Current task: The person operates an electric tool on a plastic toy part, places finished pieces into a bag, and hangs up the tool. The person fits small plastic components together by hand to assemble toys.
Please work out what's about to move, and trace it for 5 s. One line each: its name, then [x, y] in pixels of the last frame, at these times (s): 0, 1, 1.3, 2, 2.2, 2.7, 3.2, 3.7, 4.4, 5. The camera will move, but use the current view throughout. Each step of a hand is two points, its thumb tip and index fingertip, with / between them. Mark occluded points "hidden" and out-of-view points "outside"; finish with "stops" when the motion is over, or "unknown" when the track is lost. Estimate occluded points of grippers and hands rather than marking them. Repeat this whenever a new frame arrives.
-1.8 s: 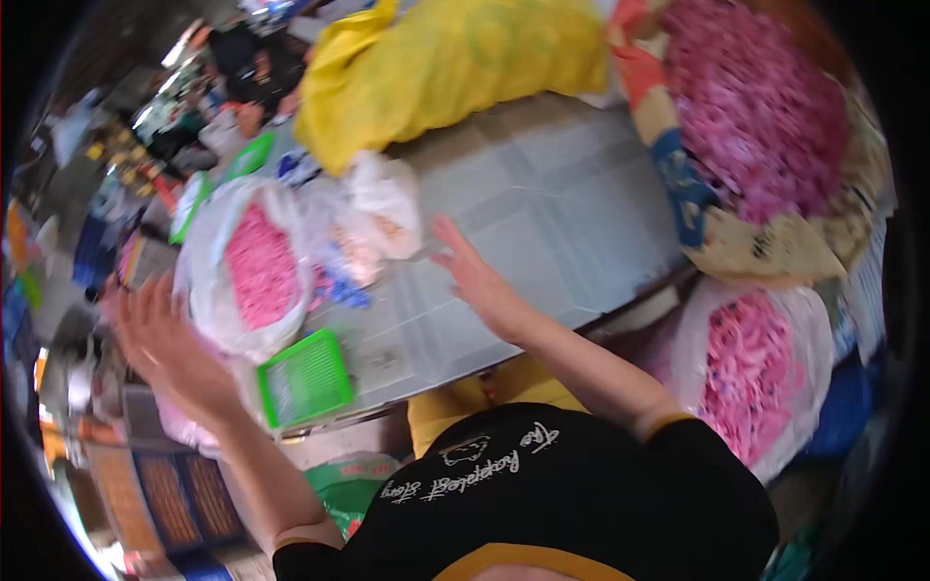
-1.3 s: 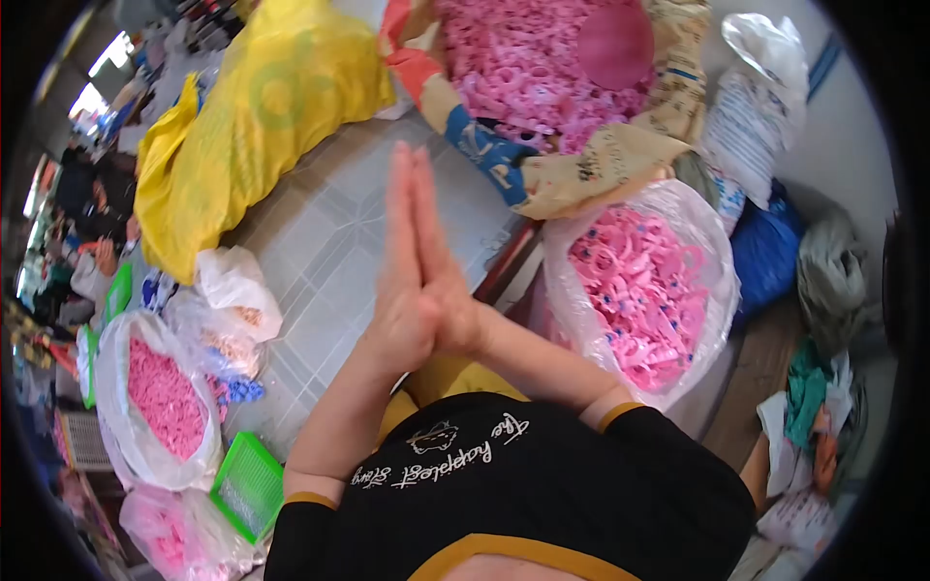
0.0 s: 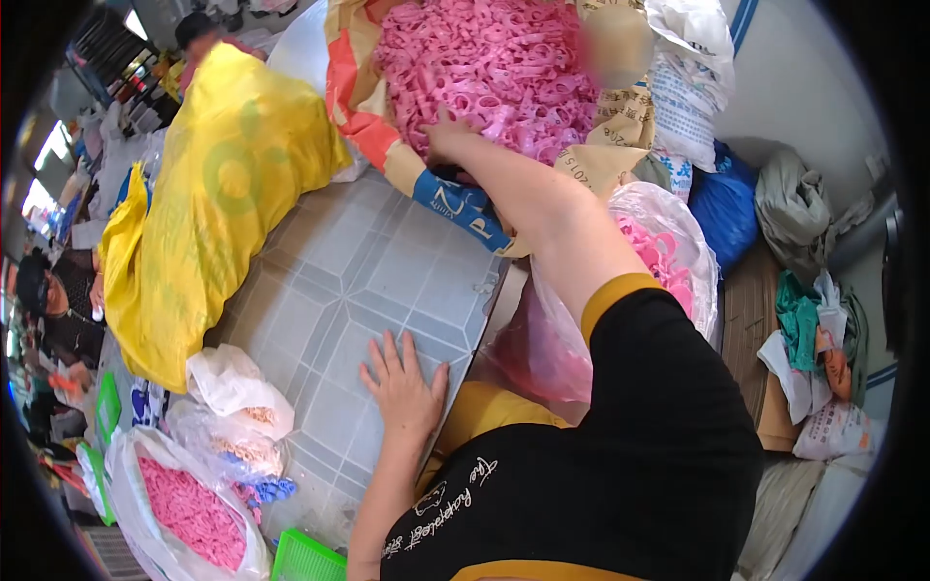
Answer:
large printed brown paper sack: [487, 109] [487, 109] [487, 109] [483, 98] [484, 86] stops
bunch of pink plastic toy shells: hidden hidden hidden hidden hidden [482, 130] [474, 130] [480, 139] [480, 146] [476, 149]
left hand: [443, 369]/[404, 336] [440, 369]/[401, 337] [438, 367]/[400, 337] [439, 371]/[401, 341] [440, 369]/[404, 340] [453, 293]/[442, 275] [427, 33]/[406, 24] [439, 63]/[419, 62] [395, 52]/[392, 59] [457, 57]/[468, 78]
right hand: [429, 175]/[424, 127] [496, 149]/[499, 130] [467, 140]/[484, 119] [381, 124]/[388, 112] [332, 148]/[347, 132] [464, 55]/[487, 59] [507, 25]/[538, 23] [495, 44]/[512, 56] [542, 45]/[557, 50] [498, 72]/[513, 81]

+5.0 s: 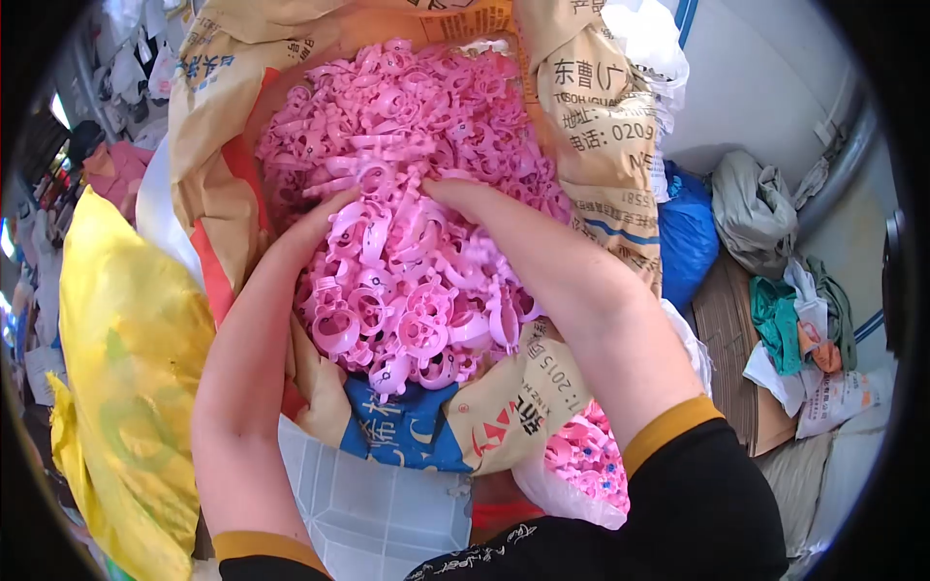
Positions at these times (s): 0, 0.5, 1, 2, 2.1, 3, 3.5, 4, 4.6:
bunch of pink plastic toy shells: [410, 283] [416, 284] [414, 325] [429, 434] [440, 440] hidden hidden hidden hidden
left hand: [362, 188]/[382, 211] [408, 262]/[394, 214] [430, 427]/[431, 353] outside outside unknown
right hand: [420, 182]/[440, 185] [431, 210]/[451, 211] [461, 304]/[439, 254] [437, 531]/[391, 528] [447, 540]/[406, 532] unknown

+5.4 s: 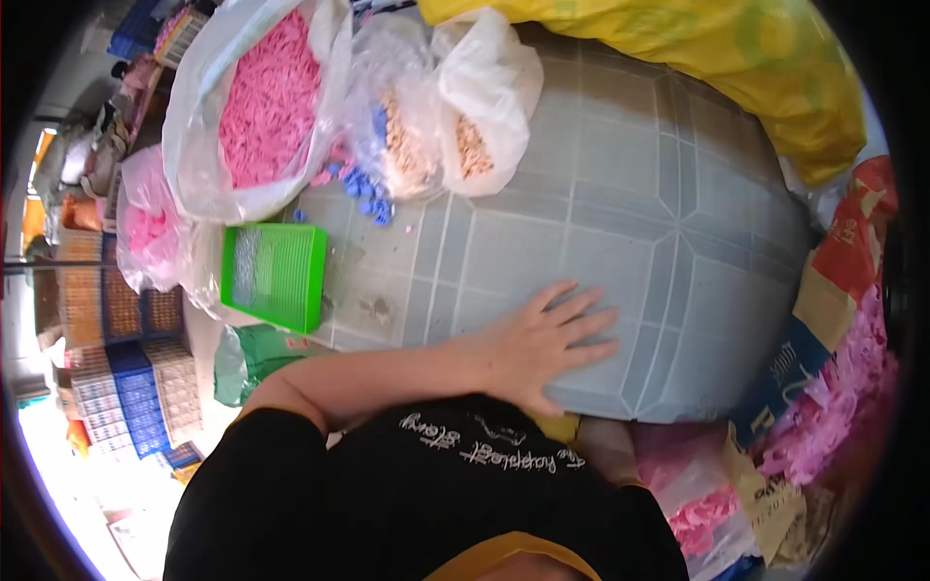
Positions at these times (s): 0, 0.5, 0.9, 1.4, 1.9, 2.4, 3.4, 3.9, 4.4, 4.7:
pink ring-headed toy shell with ears: hidden [594, 452] [579, 300] [577, 220] [529, 245] [559, 233] stops
green woven sack with white lining: [259, 363] [259, 363] [259, 363] [259, 363] [259, 370] [267, 351] [310, 357] stops
left hand: [556, 411]/[617, 347] [413, 334]/[418, 311] [372, 217]/[361, 177] [299, 334]/[291, 315] [263, 359]/[261, 357] [320, 376]/[313, 356] [371, 326]/[365, 328] [386, 319]/[385, 333] [404, 322]/[403, 331] [411, 323]/[411, 331]
right hand: [603, 374]/[604, 368] [599, 455]/[602, 444] [553, 338]/[574, 298] [555, 253]/[599, 227] [495, 299]/[487, 272] [455, 315]/[435, 295] [377, 353]/[343, 295] [447, 381]/[415, 340] [431, 375]/[409, 335] [440, 377]/[414, 324]

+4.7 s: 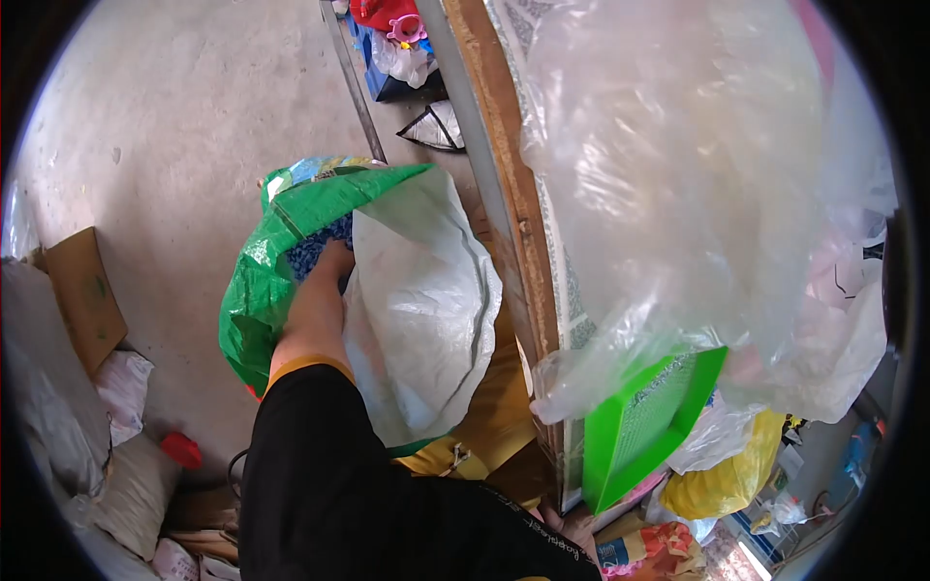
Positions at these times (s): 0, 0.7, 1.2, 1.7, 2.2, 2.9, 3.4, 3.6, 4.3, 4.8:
handful of small blue plastic parts: [334, 250] [317, 244] [383, 434] [717, 450] [701, 442] stops
left hand: [363, 250]/[346, 246] [329, 250]/[334, 244] [367, 476]/[390, 423] [693, 474]/[702, 438] [708, 446]/[721, 426] [638, 500]/[648, 482] [686, 475]/[692, 472] [648, 485]/[653, 480] [672, 456]/[681, 452] [653, 500]/[661, 493]
right hand: [535, 508]/[575, 483] [546, 489]/[611, 470] [550, 504]/[616, 477] [555, 523]/[614, 496] [576, 524]/[616, 502] [613, 520]/[623, 523] [616, 529]/[626, 528] [616, 525]/[625, 524] [625, 528]/[631, 524] [650, 492]/[643, 485]

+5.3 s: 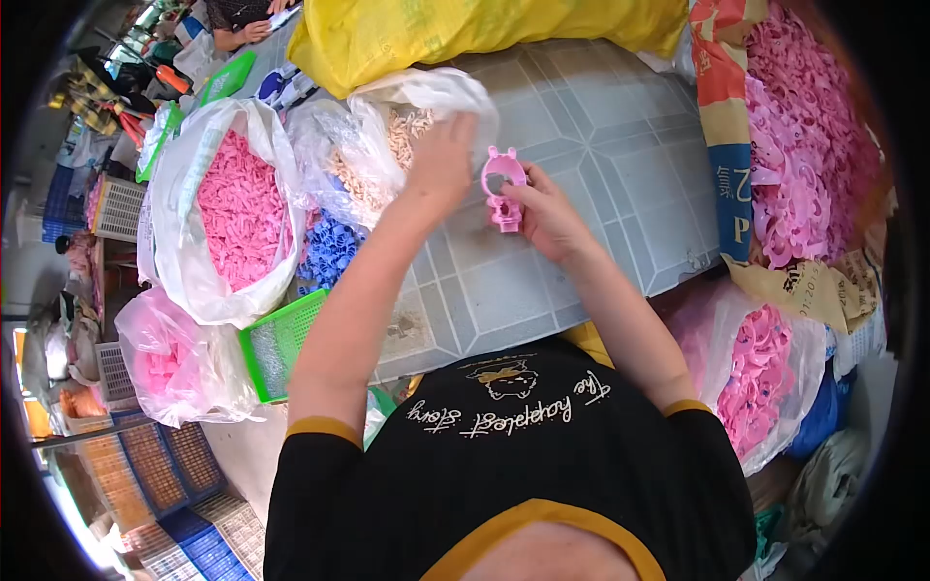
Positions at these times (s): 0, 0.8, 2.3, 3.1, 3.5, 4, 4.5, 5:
pink ring-headed toy shell with ears: [503, 189] [501, 171] [476, 171] [498, 152] [486, 160] [482, 168] [494, 193] [483, 189]
small blue plastic insert: hidden hidden [482, 194] [504, 172] [493, 182] [495, 191] [495, 194] [488, 202]
tiny beige plastic part: hidden hidden hidden [430, 132] [480, 171] [500, 179] [493, 179] hidden
left hand: [462, 156]/[469, 132] [417, 161]/[421, 152] [477, 191]/[467, 157] [423, 142]/[426, 132] [473, 177]/[472, 165] [492, 180]/[496, 169] [479, 184]/[487, 175] [468, 183]/[472, 166]
right hand: [506, 185]/[504, 167] [505, 189]/[493, 168] [488, 199]/[483, 175] [519, 171]/[505, 152] [509, 178]/[493, 161] [512, 170]/[486, 172] [516, 166]/[480, 186] [500, 183]/[483, 188]

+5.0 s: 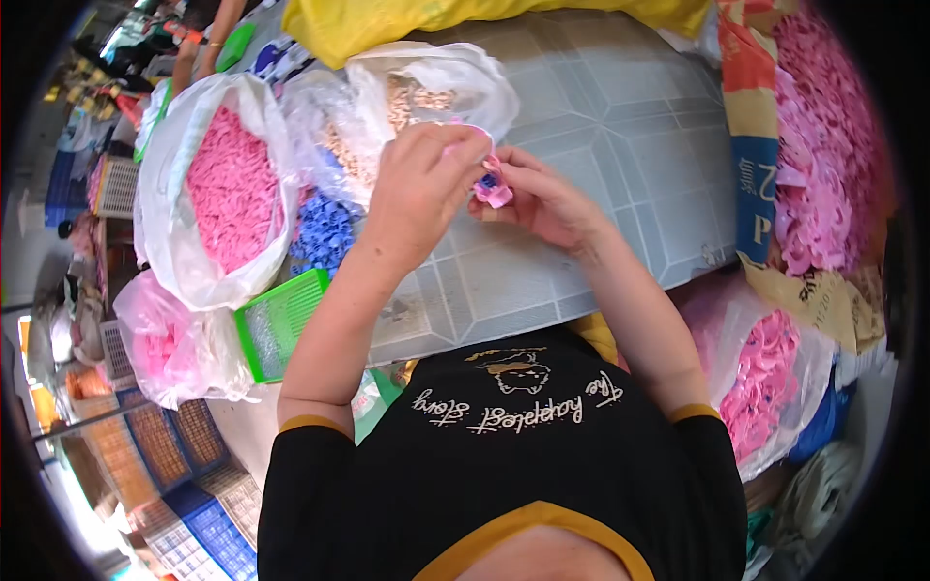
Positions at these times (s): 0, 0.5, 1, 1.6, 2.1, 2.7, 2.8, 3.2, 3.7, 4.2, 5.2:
pink ring-headed toy shell with ears: [484, 167] [474, 160] [481, 147] [476, 150] [483, 147] [492, 139] [488, 143] [484, 146] [484, 148] [497, 176] [526, 200]
tiny beige plastic part: hidden [353, 159] [401, 149] [475, 168] [477, 163] [481, 156] [498, 157] [497, 159] hidden hidden hidden
left hand: [465, 162]/[470, 143] [347, 161]/[352, 155] [389, 160]/[392, 151] [467, 175]/[466, 162] [468, 172]/[464, 159] [482, 169]/[482, 140] [486, 168]/[490, 142] [490, 167]/[490, 153] [484, 186]/[490, 161] [245, 228]/[241, 213] [291, 213]/[286, 209]
right hand: [502, 162]/[483, 166] [499, 175]/[480, 162] [503, 168]/[483, 148] [493, 181]/[482, 153] [494, 176]/[484, 150] [508, 166]/[498, 147] [506, 169]/[495, 149] [507, 168]/[491, 150] [496, 181]/[485, 151] [487, 192]/[493, 180] [517, 216]/[516, 204]

